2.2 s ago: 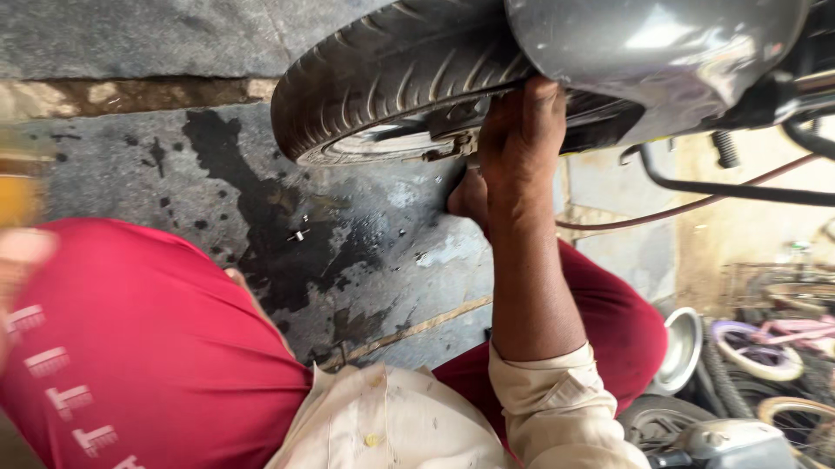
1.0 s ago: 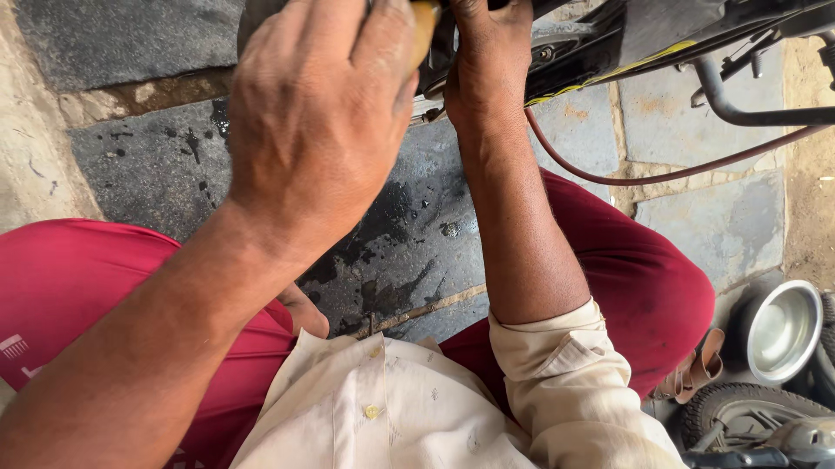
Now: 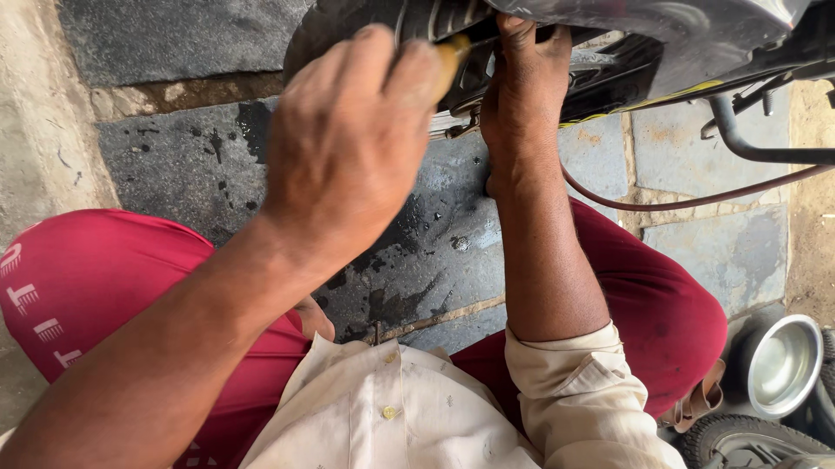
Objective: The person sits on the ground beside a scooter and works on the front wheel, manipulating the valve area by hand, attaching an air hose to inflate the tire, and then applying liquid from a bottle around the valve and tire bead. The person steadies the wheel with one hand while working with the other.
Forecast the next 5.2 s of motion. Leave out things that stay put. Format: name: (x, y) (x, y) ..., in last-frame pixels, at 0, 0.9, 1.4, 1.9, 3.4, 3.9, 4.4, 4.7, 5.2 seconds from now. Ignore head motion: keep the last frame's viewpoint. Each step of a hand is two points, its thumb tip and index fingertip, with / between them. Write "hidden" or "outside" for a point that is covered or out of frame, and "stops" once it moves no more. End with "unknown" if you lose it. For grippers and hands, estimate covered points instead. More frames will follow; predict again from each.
small yellowish squeeze bottle with green nozzle: (442, 68) (301, 152) (339, 112) (336, 120) (306, 167) (480, 76) (404, 105) (281, 125) (345, 99)
scooter front wheel with black tire: (463, 59) (453, 45) (447, 48) (445, 55) (458, 48) (453, 67) (448, 83) (442, 73) (460, 55)
left hand: (432, 81)/(419, 65) (314, 176)/(280, 153) (354, 139)/(312, 102) (339, 146)/(315, 126) (324, 184)/(292, 155) (477, 108)/(466, 44) (402, 131)/(381, 101) (329, 135)/(288, 107) (378, 117)/(356, 84)
right hand: (521, 26)/outside (433, 82)/(452, 48) (453, 34)/(443, 12) (450, 36)/outside (505, 47)/(480, 45) unknown

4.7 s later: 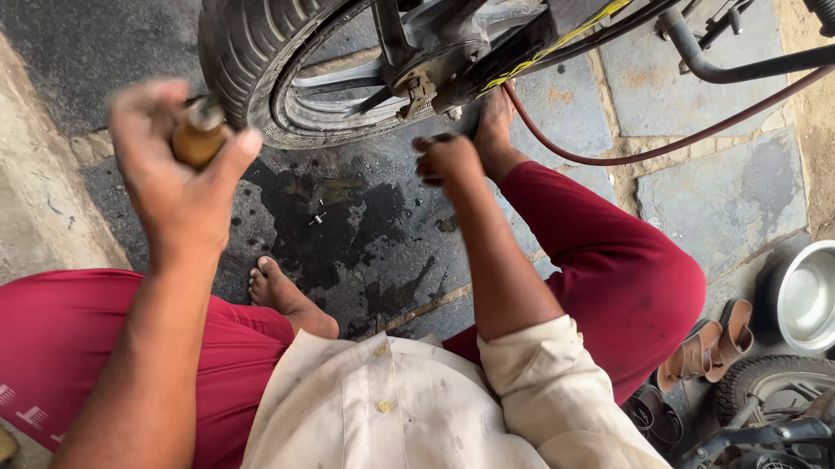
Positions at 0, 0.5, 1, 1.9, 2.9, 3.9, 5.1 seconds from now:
small yellowish squeeze bottle with green nozzle: (200, 133) (274, 100) (265, 172) (251, 92) (266, 97) (272, 78) (256, 132)
scooter front wheel with black tire: (385, 59) (398, 37) (410, 24) (398, 31) (380, 15) (366, 12) (349, 21)
left hand: (250, 135)/(202, 115) (310, 111)/(282, 83) (283, 190)/(255, 169) (276, 106)/(225, 73) (286, 111)/(252, 106) (287, 95)/(260, 88) (276, 145)/(233, 126)
right hand: (421, 128)/(421, 135) (436, 105)/(444, 112) (364, 99)/(394, 74) outside outside outside outside

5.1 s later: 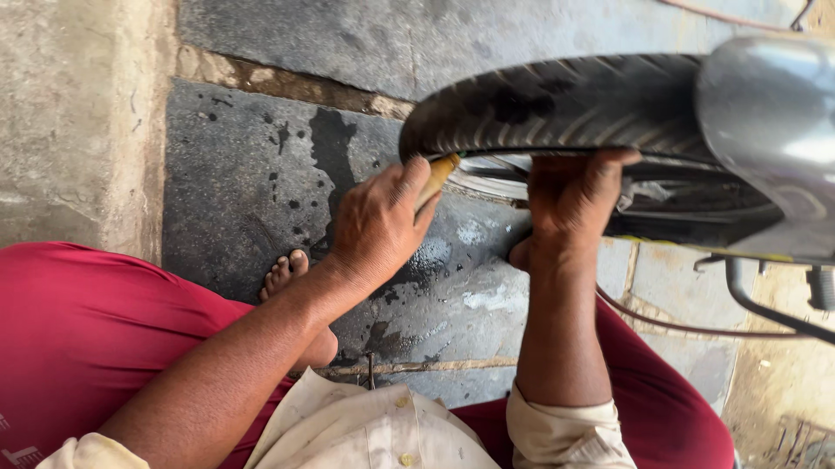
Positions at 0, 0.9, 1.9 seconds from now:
small yellowish squeeze bottle with green nozzle: (434, 180) (482, 256) (688, 280)
left hand: (439, 198)/(422, 167) (465, 232)/(426, 134) unknown
right hand: (632, 158)/(583, 125) (498, 239)/(478, 242) (654, 287)/(721, 280)

